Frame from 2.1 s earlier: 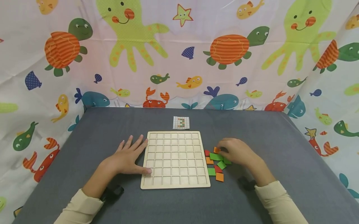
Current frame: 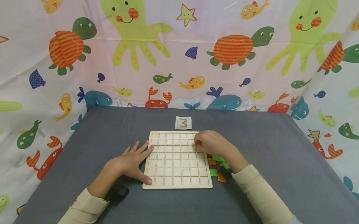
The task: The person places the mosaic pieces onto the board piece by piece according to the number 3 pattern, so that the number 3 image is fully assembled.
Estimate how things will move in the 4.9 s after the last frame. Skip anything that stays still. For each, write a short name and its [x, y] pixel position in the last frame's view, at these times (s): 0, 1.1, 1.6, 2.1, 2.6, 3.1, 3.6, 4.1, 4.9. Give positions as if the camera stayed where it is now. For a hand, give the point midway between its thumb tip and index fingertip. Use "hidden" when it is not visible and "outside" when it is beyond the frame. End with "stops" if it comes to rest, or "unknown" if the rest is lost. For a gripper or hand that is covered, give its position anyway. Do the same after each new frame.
orange square tile: [199, 144] [174, 142] [169, 143] stops
green square tile: hidden hidden hidden hidden hidden [215, 156] [215, 155] [212, 152] [198, 145]
right hand: [198, 146] [176, 140] [170, 141] [170, 144] [208, 152] [214, 158] [214, 157] [210, 154] [198, 147]

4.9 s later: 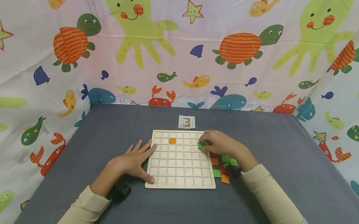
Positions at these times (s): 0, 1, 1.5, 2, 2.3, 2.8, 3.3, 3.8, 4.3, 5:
green square tile: [202, 146] [183, 141] [180, 141] stops
red quarter-circle tile: [213, 155] [213, 155] [213, 155] [213, 155] [213, 155] [213, 155] [213, 152] [212, 149] [206, 145] [197, 142]
right hand: [201, 147] [183, 143] [179, 142] [183, 142] [183, 143] [211, 153] [213, 154] [211, 151] [205, 148] [197, 144]

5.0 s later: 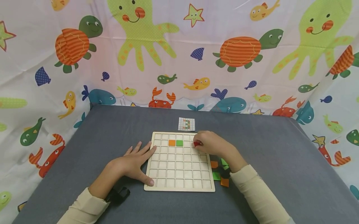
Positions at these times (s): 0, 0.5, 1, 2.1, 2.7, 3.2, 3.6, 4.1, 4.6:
red quarter-circle tile: [197, 144] [191, 143] [189, 143] stops
green square tile: [224, 162] [224, 162] [224, 162] [224, 162] [224, 162] [224, 161] [224, 160] [221, 158] [211, 155]
right hand: [197, 147] [193, 145] [189, 145] [190, 145] [220, 155] [227, 161] [226, 162] [223, 159] [213, 156]

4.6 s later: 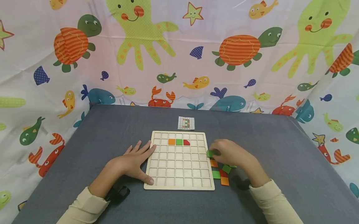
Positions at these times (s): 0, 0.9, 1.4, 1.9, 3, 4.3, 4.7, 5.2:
green square tile: [210, 154] [191, 149] [187, 148] stops
orange square tile: [214, 163] [214, 163] [214, 163] [214, 163] [212, 159] [192, 156] [188, 155] [187, 156]
right hand: [213, 155] [195, 150] [192, 149] [202, 156] [214, 162] [194, 158] stops

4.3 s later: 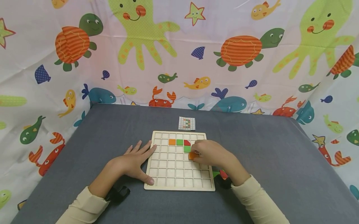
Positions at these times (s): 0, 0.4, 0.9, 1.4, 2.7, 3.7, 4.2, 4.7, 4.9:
green square tile: hidden hidden hidden [231, 162] [226, 161] [203, 156] [196, 156] [188, 156] [185, 155]
right hand: [195, 158] [193, 158] [193, 158] [227, 161] [226, 161] [202, 158] [195, 158] [189, 158] [186, 158]

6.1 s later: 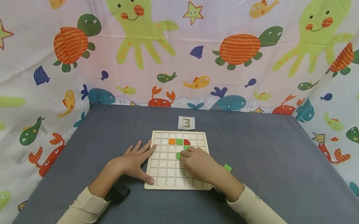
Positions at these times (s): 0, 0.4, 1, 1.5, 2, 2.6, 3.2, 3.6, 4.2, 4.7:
green square tile: [228, 168] [228, 168] [228, 168] [226, 167] [226, 167] [220, 164] [208, 165] [200, 164] [190, 164] [188, 164]
right hand: [184, 162] [182, 169] [228, 169] [225, 168] [225, 169] [218, 165] [209, 164] [202, 163] [194, 164] [193, 165]

